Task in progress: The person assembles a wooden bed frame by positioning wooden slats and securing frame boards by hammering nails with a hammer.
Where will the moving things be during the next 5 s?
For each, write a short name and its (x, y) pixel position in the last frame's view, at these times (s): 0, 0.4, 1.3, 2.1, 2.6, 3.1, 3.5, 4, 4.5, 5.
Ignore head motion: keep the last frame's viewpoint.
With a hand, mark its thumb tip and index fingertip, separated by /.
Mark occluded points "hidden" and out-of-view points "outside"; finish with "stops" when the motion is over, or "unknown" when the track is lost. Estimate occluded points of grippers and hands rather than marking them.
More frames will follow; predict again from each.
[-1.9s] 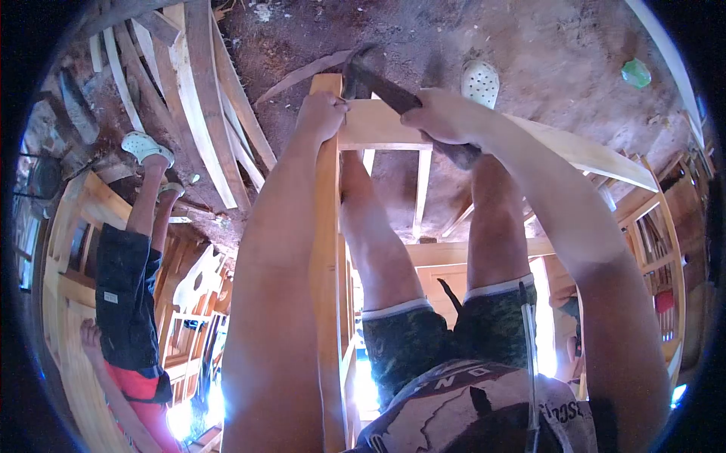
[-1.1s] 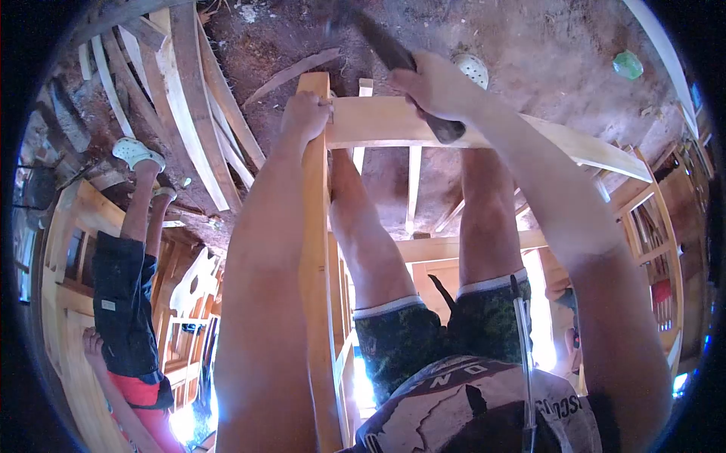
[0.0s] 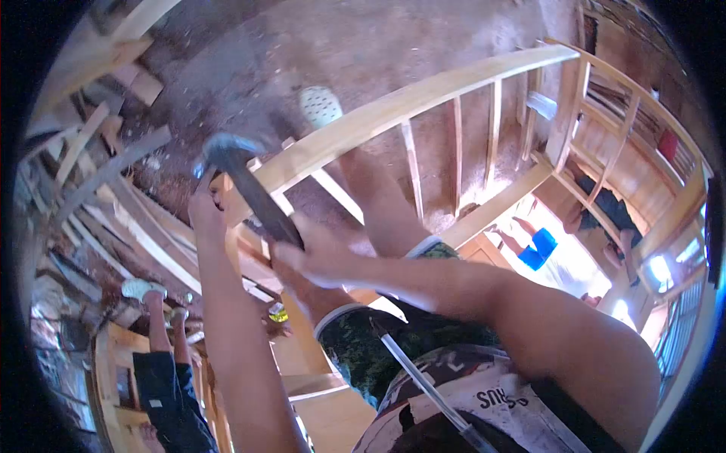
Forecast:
claw hammer with dark handle: (259, 199) (405, 164) (418, 248) (440, 276) (453, 265) (440, 273) (436, 273) (440, 262) (443, 255) (443, 253)
small metal nail: hidden hidden hidden hidden (436, 269) (422, 277) (418, 279) hidden hidden hidden
left hand: (216, 190)/(215, 178) (349, 177)/(353, 158) (364, 266)/(369, 266) (409, 284)/(408, 280) (434, 269)/(431, 264) (408, 280)/(414, 274) (416, 283)/(414, 283) (350, 221)/(344, 216) (326, 159)/(321, 154) (326, 158)/(321, 152)
right hand: (279, 247)/(280, 235) (388, 174)/(389, 176) (409, 259)/(410, 259) (429, 282)/(430, 278) (443, 269)/(441, 270) (428, 280)/(429, 276) (424, 280)/(425, 277) (431, 266)/(426, 252) (435, 262)/(438, 261) (434, 261)/(437, 258)

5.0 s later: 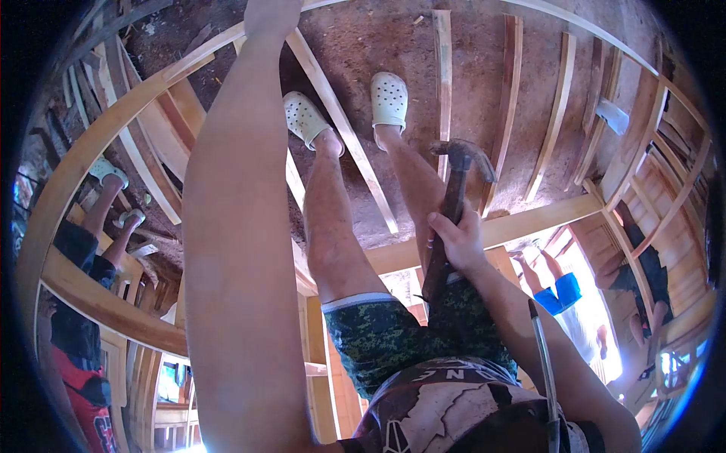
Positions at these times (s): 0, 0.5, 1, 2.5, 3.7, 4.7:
claw hammer with dark handle: (451, 208) (449, 205) hidden outside outside outside

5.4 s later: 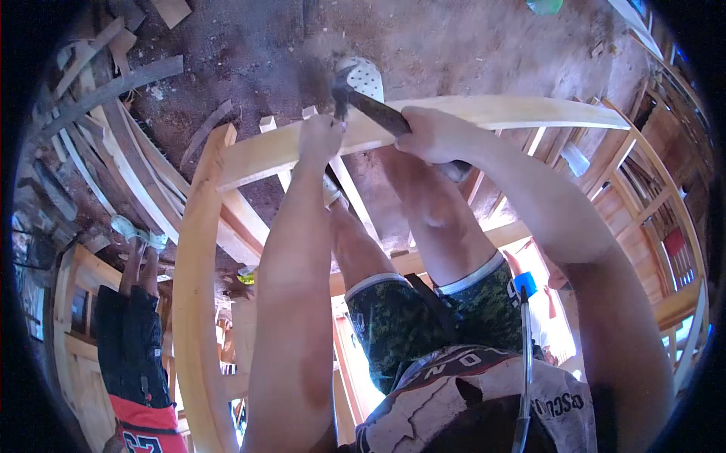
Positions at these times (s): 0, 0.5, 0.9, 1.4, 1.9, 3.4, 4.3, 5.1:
claw hammer with dark handle: (388, 118) (391, 69) (372, 77) (364, 80) (347, 89) (388, 105) (382, 85) (375, 79)
small metal nail: (341, 125) (343, 122) (341, 123) (336, 124) (325, 125) (342, 120) (340, 121) (343, 128)
left hand: (345, 123)/(341, 123) (345, 125)/(341, 126) (346, 126)/(339, 125) (292, 110)/(292, 87) (315, 136)/(314, 117) (340, 116)/(339, 118) (337, 116)/(334, 120) (267, 157)/(261, 154)
right hand: (395, 135)/(403, 121) (400, 92)/(408, 83) (386, 104)/(394, 93) (358, 109)/(357, 80) (342, 124)/(348, 129) (396, 125)/(406, 116) (384, 100)/(397, 95) (375, 96)/(389, 100)

